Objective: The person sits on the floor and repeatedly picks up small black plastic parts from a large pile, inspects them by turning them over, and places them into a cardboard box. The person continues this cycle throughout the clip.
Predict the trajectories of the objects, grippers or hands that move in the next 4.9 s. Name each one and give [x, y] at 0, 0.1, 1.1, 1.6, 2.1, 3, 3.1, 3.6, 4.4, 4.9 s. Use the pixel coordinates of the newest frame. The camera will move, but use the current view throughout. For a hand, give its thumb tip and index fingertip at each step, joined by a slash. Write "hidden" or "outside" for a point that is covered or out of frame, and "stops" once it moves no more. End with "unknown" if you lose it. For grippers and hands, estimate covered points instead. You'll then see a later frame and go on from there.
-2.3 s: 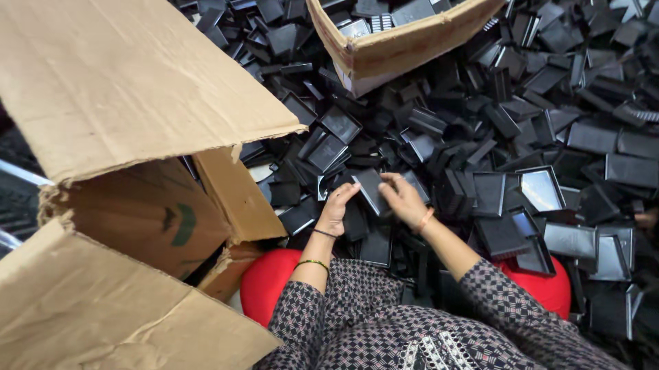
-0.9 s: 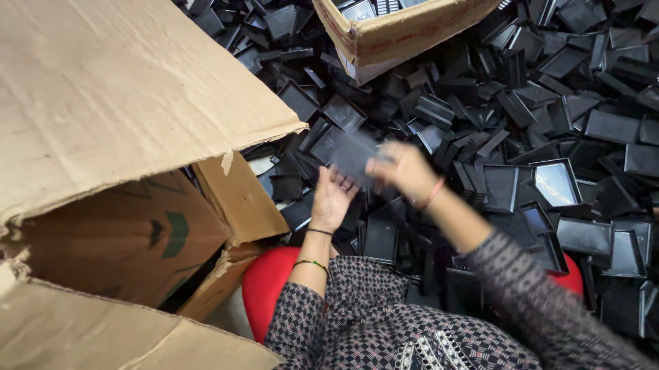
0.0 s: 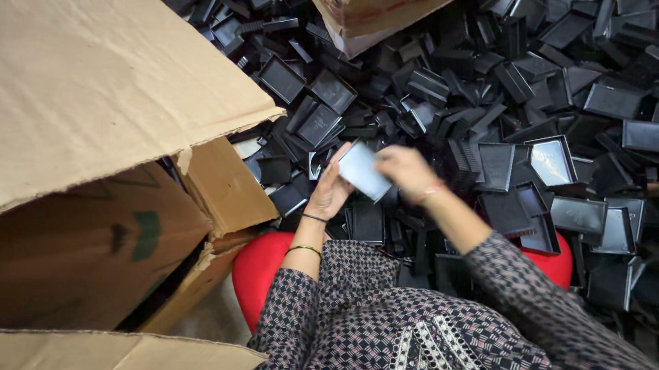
black plastic case half: [364, 171] [345, 184] [340, 182] hidden hidden hidden hidden hidden hidden hidden
black plastic case lid: hidden hidden [348, 173] [331, 184] [340, 180] [338, 172] [339, 180] [341, 190] hidden hidden
black plastic case half: hidden hidden hidden hidden hidden hidden hidden hidden [343, 153] [340, 185]
left hand: [332, 160]/[348, 147] [325, 166]/[341, 149] [330, 154]/[343, 154] [291, 160]/[328, 155] [309, 154]/[326, 158] [308, 149]/[342, 147] [300, 158]/[329, 147] [301, 155]/[322, 170] [282, 155]/[306, 156] [328, 160]/[334, 142]
right hand: [379, 165]/[376, 160] [356, 177]/[353, 175] [344, 193]/[351, 164] [336, 224]/[338, 184] [348, 200]/[354, 172] [346, 184]/[349, 158] [340, 200]/[344, 173] [346, 202]/[356, 189] [360, 155]/[353, 145] [363, 137]/[372, 127]

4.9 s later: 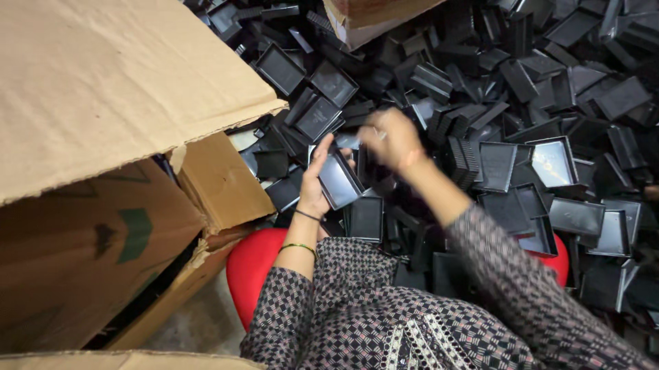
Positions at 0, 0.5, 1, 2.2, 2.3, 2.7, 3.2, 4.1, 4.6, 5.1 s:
black plastic case half: [338, 180] [347, 197] [337, 186] hidden hidden hidden hidden hidden hidden hidden
black plastic case lid: hidden [381, 144] [341, 150] hidden hidden hidden hidden hidden hidden hidden
black plastic case half: hidden hidden hidden hidden hidden [370, 157] [342, 194] [354, 195] hidden hidden
black plastic case lid: hidden hidden hidden hidden hidden hidden [395, 127] [362, 186] [372, 198] hidden
left hand: [326, 154]/[333, 136] [339, 154]/[358, 171] [319, 151]/[336, 148] [302, 149]/[330, 156] [300, 148]/[329, 155] [353, 167]/[338, 147] [339, 153]/[361, 167] [320, 151]/[351, 149] [365, 164]/[357, 181] outside
right hand: [363, 132]/[372, 121] [385, 140]/[389, 126] [346, 171]/[351, 145] unknown

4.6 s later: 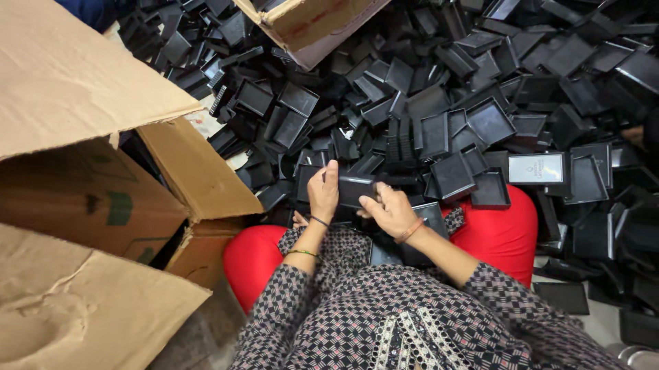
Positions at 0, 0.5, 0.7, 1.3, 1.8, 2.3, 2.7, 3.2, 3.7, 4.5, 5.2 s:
black plastic case half: hidden hidden hidden [325, 205] [356, 207] hidden hidden hidden hidden hidden hidden
black plastic case lid: hidden hidden hidden [411, 138] [369, 181] [352, 198] [342, 195] [351, 201] hidden hidden hidden
black plastic case half: hidden hidden hidden hidden hidden hidden hidden hidden hidden [348, 213] [328, 206]
left hand: [336, 160]/[337, 178] outside [355, 138]/[356, 163] [310, 176]/[326, 174] [347, 171]/[357, 170] [340, 176]/[335, 165] [336, 185]/[328, 160] [339, 182]/[338, 190] [313, 197]/[318, 196] [327, 201]/[342, 191] [316, 199]/[341, 185]
right hand: [363, 198]/[367, 195] [398, 143]/[408, 141] [396, 179]/[399, 178] [417, 144]/[418, 125] [364, 203]/[376, 173] [350, 215]/[350, 185] [365, 196]/[359, 185] [361, 209]/[357, 192] [363, 37]/[369, 28] [346, 191]/[336, 184] [405, 160]/[402, 157]

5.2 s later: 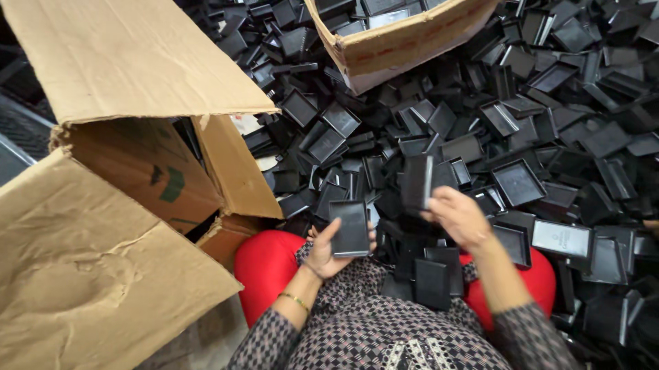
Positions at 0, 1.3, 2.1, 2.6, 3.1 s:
black plastic case lid: [417, 183] [375, 208] [361, 226] [366, 231] hidden
left hand: [341, 219]/[365, 211] [373, 212]/[379, 211] [359, 214]/[356, 191] [359, 217]/[351, 222] [330, 214]/[332, 211]
right hand: [431, 201]/[428, 198] [377, 236]/[391, 210] [376, 235]/[376, 216] [376, 242]/[374, 221] [415, 55]/[424, 39]

